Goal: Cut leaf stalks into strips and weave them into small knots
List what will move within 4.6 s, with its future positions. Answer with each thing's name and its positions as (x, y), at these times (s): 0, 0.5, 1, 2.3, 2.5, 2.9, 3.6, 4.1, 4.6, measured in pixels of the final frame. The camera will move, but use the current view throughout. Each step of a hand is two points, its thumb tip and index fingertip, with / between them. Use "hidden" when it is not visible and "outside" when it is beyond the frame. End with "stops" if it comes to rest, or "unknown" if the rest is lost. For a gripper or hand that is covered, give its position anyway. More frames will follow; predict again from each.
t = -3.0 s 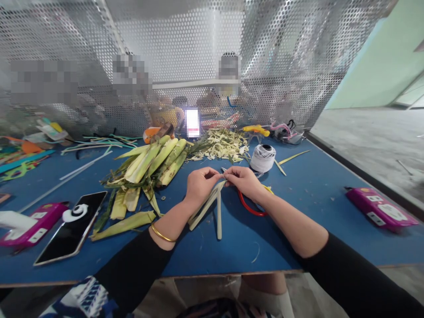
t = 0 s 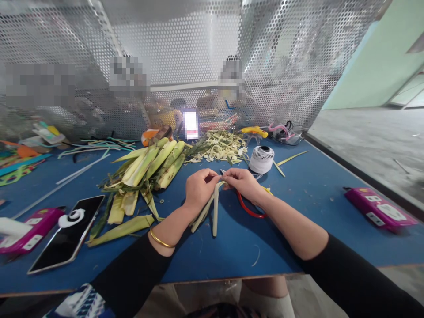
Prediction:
bunch of pale green leaf strips: (213, 198) (212, 197) (213, 196) (215, 202) (214, 205) (216, 200) (207, 202) (207, 199) (203, 193)
left hand: (218, 177)/(218, 180) (218, 176)/(217, 179) (218, 176)/(217, 179) (219, 175)/(217, 180) (219, 175)/(218, 179) (233, 182)/(228, 188) (224, 174)/(221, 183) (214, 170)/(215, 173) (204, 164)/(207, 168)
right hand: (221, 179)/(223, 182) (222, 176)/(223, 180) (224, 177)/(225, 180) (221, 176)/(227, 181) (218, 181)/(220, 182) (223, 171)/(227, 176) (221, 174)/(224, 179) (221, 172)/(223, 176) (236, 189)/(235, 184)

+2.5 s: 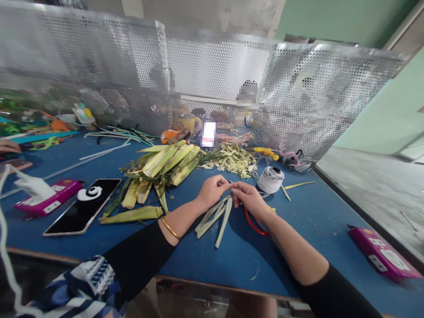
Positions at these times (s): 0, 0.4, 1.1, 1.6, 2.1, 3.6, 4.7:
bunch of pale green leaf strips: (221, 211) (225, 206) (216, 207) (217, 204) (213, 198) (209, 193) (209, 195)
scissors with red and yellow handles: (252, 217) (252, 217) (252, 217) (252, 217) (252, 211) (251, 198) (255, 198)
left hand: (231, 185)/(228, 188) (244, 194)/(237, 198) (237, 183)/(232, 191) (226, 178)/(228, 181) (219, 171)/(222, 175) (212, 163)/(216, 170) (213, 162)/(216, 171)
right hand: (230, 189)/(230, 191) (237, 181)/(239, 187) (236, 183)/(236, 188) (236, 181)/(235, 186) (243, 201)/(242, 196) (258, 176)/(230, 192) (262, 173)/(236, 196)

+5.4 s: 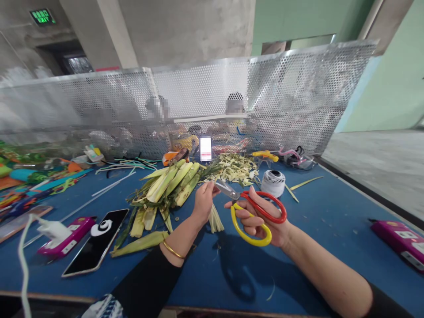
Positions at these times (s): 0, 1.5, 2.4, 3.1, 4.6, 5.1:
bunch of pale green leaf strips: (213, 213) (217, 212) (222, 212) (223, 208) (234, 212) (230, 209)
scissors with red and yellow handles: (250, 208) (243, 221) stops
left hand: (215, 179)/(219, 187) (219, 187)/(218, 192) (221, 186)/(225, 188) (226, 192)/(236, 195) unknown
right hand: (246, 186)/(229, 202) (224, 193)/(222, 198) (214, 199)/(219, 204) (233, 193)/(234, 196) (233, 196)/(230, 200) (239, 185)/(243, 193)

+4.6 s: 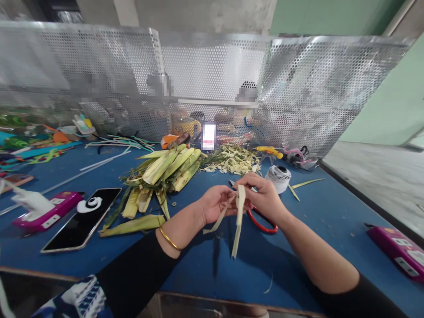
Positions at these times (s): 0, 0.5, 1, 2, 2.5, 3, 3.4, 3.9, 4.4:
bunch of pale green leaf strips: (237, 203) (232, 200) (221, 192) (224, 192) (240, 201) (220, 189) (219, 187) (227, 190) (230, 187)
right hand: (238, 187)/(234, 191) (245, 177)/(247, 185) (232, 187)/(236, 200) (249, 174)/(246, 177) (239, 183)/(244, 190) (234, 199)/(230, 201) (227, 206)/(223, 203) (224, 208)/(222, 211) (245, 178)/(246, 184)

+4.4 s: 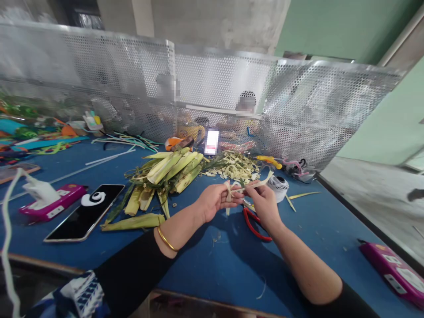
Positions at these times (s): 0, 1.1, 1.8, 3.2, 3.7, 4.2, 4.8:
bunch of pale green leaf strips: (231, 193) (238, 198) (234, 199) (235, 200) (235, 202) (236, 206) (241, 211)
left hand: (230, 183)/(241, 189) (245, 195)/(248, 212) (233, 193)/(239, 201) (236, 194)/(247, 207) (238, 192)/(247, 212) (239, 185)/(246, 215) (253, 210)/(247, 221)
right hand: (245, 185)/(245, 191) (243, 186)/(242, 193) (245, 200)/(239, 197) (246, 198)/(248, 203) (241, 197)/(242, 198) (238, 193)/(237, 199) (237, 201)/(240, 201)

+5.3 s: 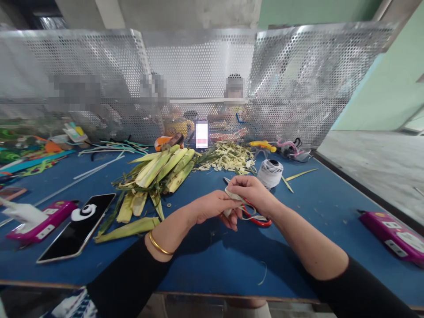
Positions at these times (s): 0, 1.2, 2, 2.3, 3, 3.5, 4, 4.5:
bunch of pale green leaf strips: (233, 201) (239, 204) (223, 187) (220, 182) (219, 180) (218, 183) (218, 187) (218, 189)
left hand: (249, 202)/(241, 218) (253, 211)/(243, 227) (227, 181)/(236, 182) (226, 182)/(233, 177) (229, 181)/(235, 180) (225, 177)/(229, 175) (224, 177)/(229, 176) (221, 179)/(229, 176)
right hand: (227, 191)/(232, 193) (239, 169)/(240, 170) (239, 173)/(237, 178) (224, 189)/(226, 194) (225, 189)/(232, 199) (225, 200)/(230, 208) (224, 210)/(229, 217) (229, 185)/(230, 188)

